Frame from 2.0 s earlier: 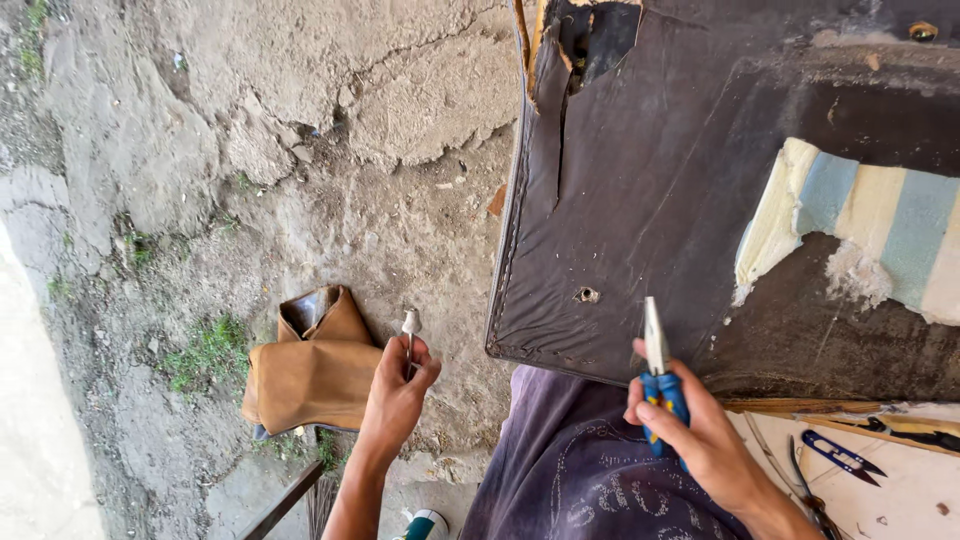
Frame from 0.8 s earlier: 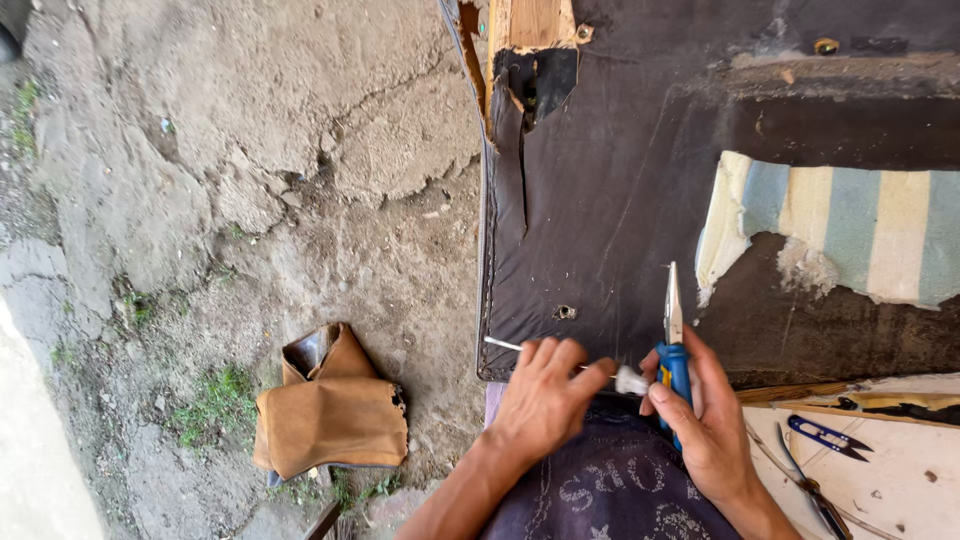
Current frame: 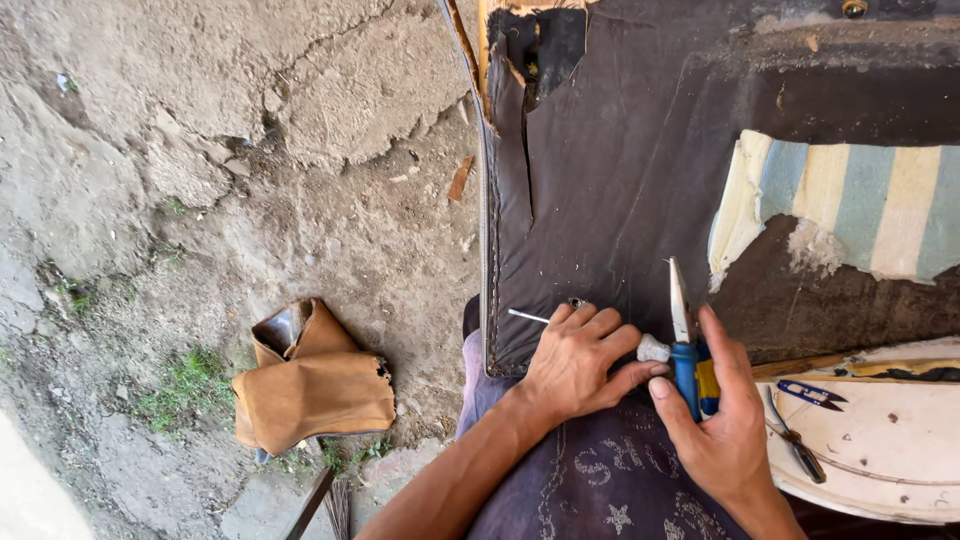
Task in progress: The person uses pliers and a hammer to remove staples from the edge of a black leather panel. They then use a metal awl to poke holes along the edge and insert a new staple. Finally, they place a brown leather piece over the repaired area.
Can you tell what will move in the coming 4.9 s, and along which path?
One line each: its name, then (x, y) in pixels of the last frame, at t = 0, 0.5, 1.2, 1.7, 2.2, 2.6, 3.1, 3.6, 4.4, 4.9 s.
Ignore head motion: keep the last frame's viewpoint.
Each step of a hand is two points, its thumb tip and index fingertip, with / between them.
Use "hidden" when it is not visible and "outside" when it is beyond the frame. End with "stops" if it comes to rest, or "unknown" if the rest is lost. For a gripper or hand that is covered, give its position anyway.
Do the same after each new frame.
blue and yellow long-nose pliers: (684, 351) (677, 348) (731, 352) (810, 359) (681, 359) (795, 352) (765, 325) (772, 330) (690, 348) (714, 324)
metal awl with white handle: (591, 333) (585, 328) (584, 318) (587, 324) (590, 332) (589, 323) (589, 318) (591, 315) (591, 320) (580, 314)
left hand: (659, 374)/(633, 350) (656, 362)/(618, 342) (652, 357)/(615, 336) (651, 366)/(620, 344) (651, 362)/(619, 342) (652, 359)/(624, 337) (657, 329)/(625, 325) (659, 340)/(629, 326) (655, 353)/(625, 335) (646, 346)/(618, 334)
right hand: (660, 384)/(711, 315) (652, 381)/(691, 310) (696, 383)/(754, 309) (734, 398)/(822, 333) (683, 384)/(716, 325) (678, 387)/(709, 319) (731, 343)/(780, 291) (739, 361)/(798, 291) (736, 374)/(813, 322) (690, 347)/(735, 291)

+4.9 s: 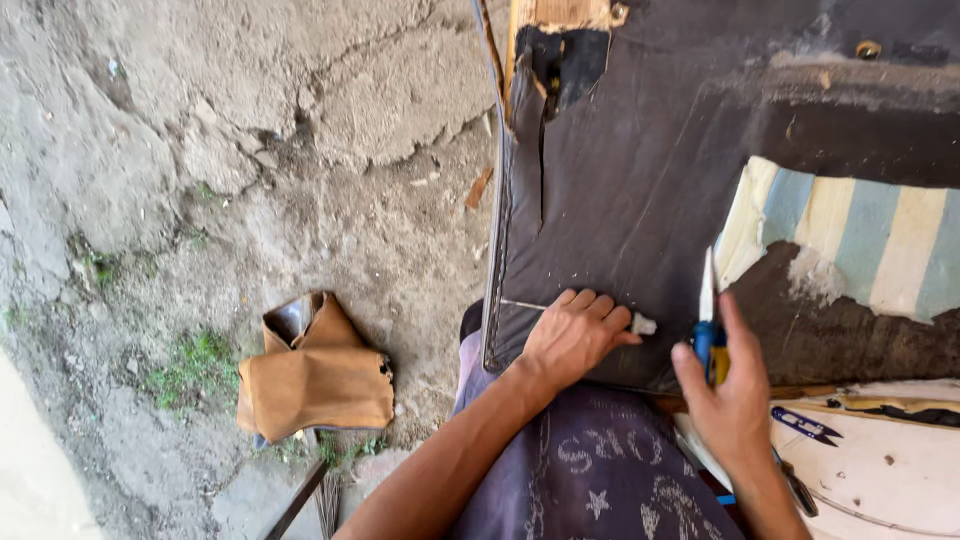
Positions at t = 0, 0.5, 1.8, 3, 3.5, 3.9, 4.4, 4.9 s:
blue and yellow long-nose pliers: (706, 333) (724, 313) stops
metal awl with white handle: (579, 314) (581, 351) (577, 341) (576, 359) (572, 361) (571, 372) (570, 371) (565, 366)
left hand: (639, 350)/(613, 336) (623, 377)/(623, 360) (538, 319)/(495, 271) (546, 335)/(495, 276) stops
right hand: (681, 353)/(729, 303) (615, 395)/(619, 325) (586, 358)/(574, 335) (594, 387)/(569, 344) (586, 394)/(565, 348) (592, 405)/(558, 351) (587, 408)/(558, 354) (582, 408)/(553, 352)

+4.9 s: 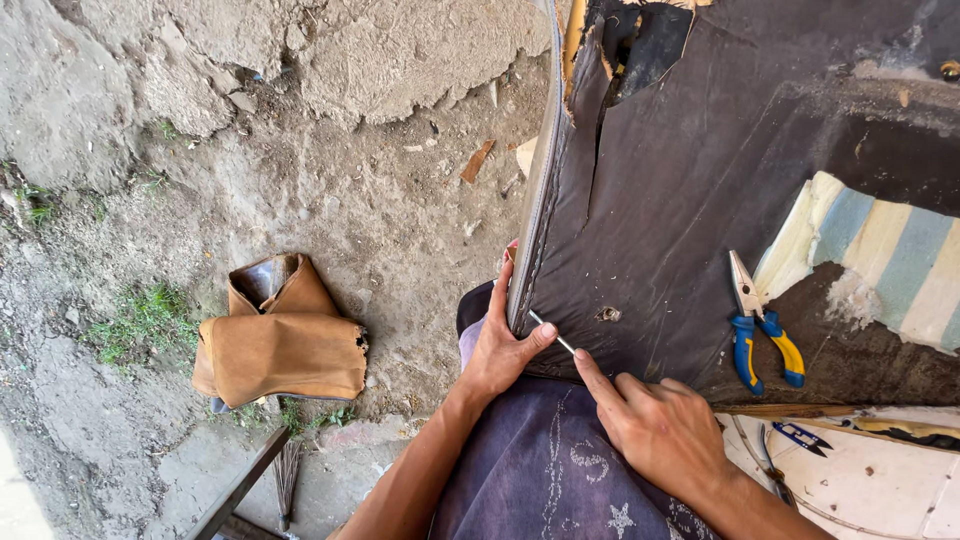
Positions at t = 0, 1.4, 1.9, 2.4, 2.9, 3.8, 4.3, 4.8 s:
left hand: (560, 331)/(508, 263) (557, 332)/(508, 261) (558, 332)/(507, 261) (558, 330)/(508, 260) (554, 324)/(506, 253) stops
right hand: (601, 409)/(576, 350) (607, 407)/(577, 350) (601, 410)/(577, 350) (602, 405)/(571, 349) (590, 388)/(573, 341) (592, 398)/(570, 340) (595, 392)/(564, 334) (600, 368)/(585, 332)

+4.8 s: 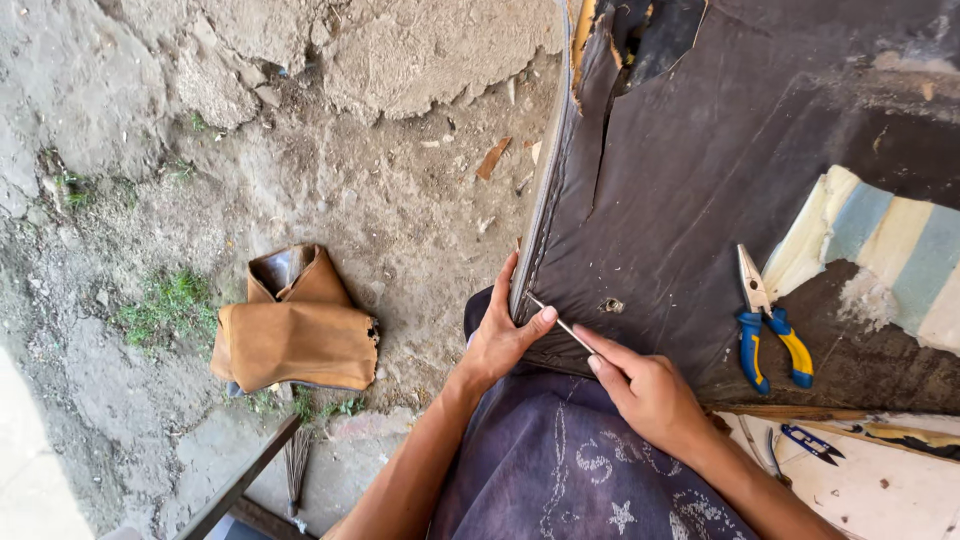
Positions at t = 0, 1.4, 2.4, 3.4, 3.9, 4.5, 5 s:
metal awl with white handle: (588, 348) (579, 367) (580, 369) (586, 358) (584, 366) stops
left hand: (555, 314)/(511, 258) (555, 322)/(512, 260) (557, 330)/(513, 258) (557, 338)/(512, 263) (556, 335)/(510, 261) (552, 332)/(505, 266) (555, 343)/(503, 279)
right hand: (600, 363)/(587, 328) (594, 401)/(566, 338) (598, 406)/(566, 343) (603, 393)/(575, 341) (611, 400)/(570, 344) (590, 381)/(568, 337) (589, 384)/(571, 345)

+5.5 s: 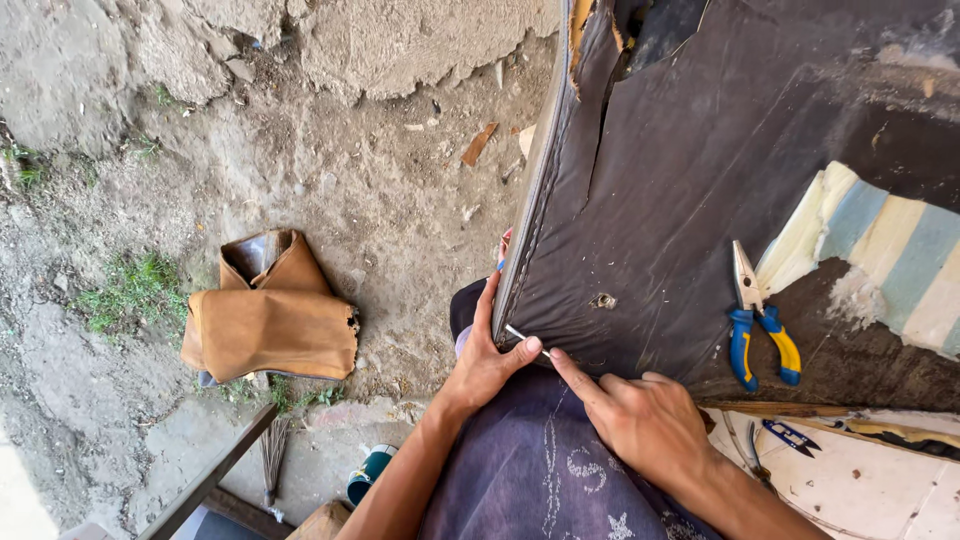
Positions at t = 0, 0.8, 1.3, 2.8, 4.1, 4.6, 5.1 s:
blue and yellow long-nose pliers: (754, 315) (754, 315) (754, 315) (754, 315) (754, 302) (764, 319) (699, 408)
metal awl with white handle: (570, 369) (565, 385) (565, 377) (569, 367) (595, 392) (581, 388) (578, 384)
left hand: (545, 341)/(497, 270) (537, 347)/(497, 268) (535, 338)/(496, 265) (540, 332)/(500, 262) (617, 422)/(613, 395) (629, 404)/(583, 400) (618, 386)/(578, 393)
right hand: (594, 404)/(554, 349) (566, 426)/(543, 356) (572, 409)/(545, 346) (576, 376)/(555, 335) (709, 311)/(782, 263) (741, 324)/(778, 296) (665, 443)/(713, 367)

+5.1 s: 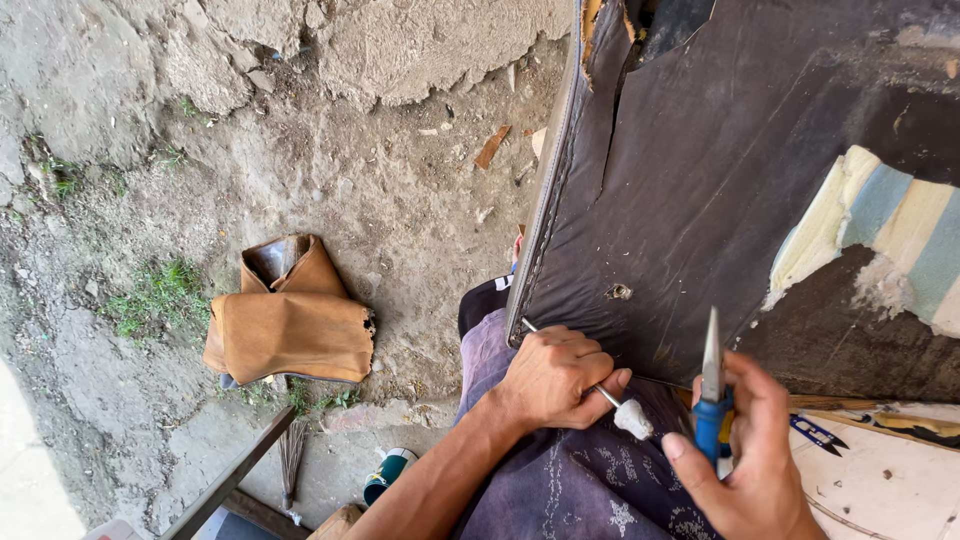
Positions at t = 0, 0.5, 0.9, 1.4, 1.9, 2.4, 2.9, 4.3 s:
blue and yellow long-nose pliers: (711, 402) (693, 442) (686, 448) (727, 464) (662, 448) (869, 484) (679, 401) (692, 360)
metal awl with white handle: (586, 376) (588, 376) (589, 374) (581, 383) (588, 375) (594, 360) (596, 356) (590, 335)
left hand: (626, 378)/(586, 385) (626, 377)/(589, 386) (627, 373)/(591, 384) (617, 366)/(584, 382) (623, 362)/(591, 379) (625, 355)/(594, 371) (626, 343)/(598, 360) (635, 363)/(600, 348)
right hand: (675, 437)/(725, 359) (670, 454)/(707, 393) (669, 464)/(707, 405) (703, 450)/(750, 396) (671, 454)/(686, 395) (809, 461)/(762, 412) (706, 427)/(720, 378) (669, 387)/(688, 332)

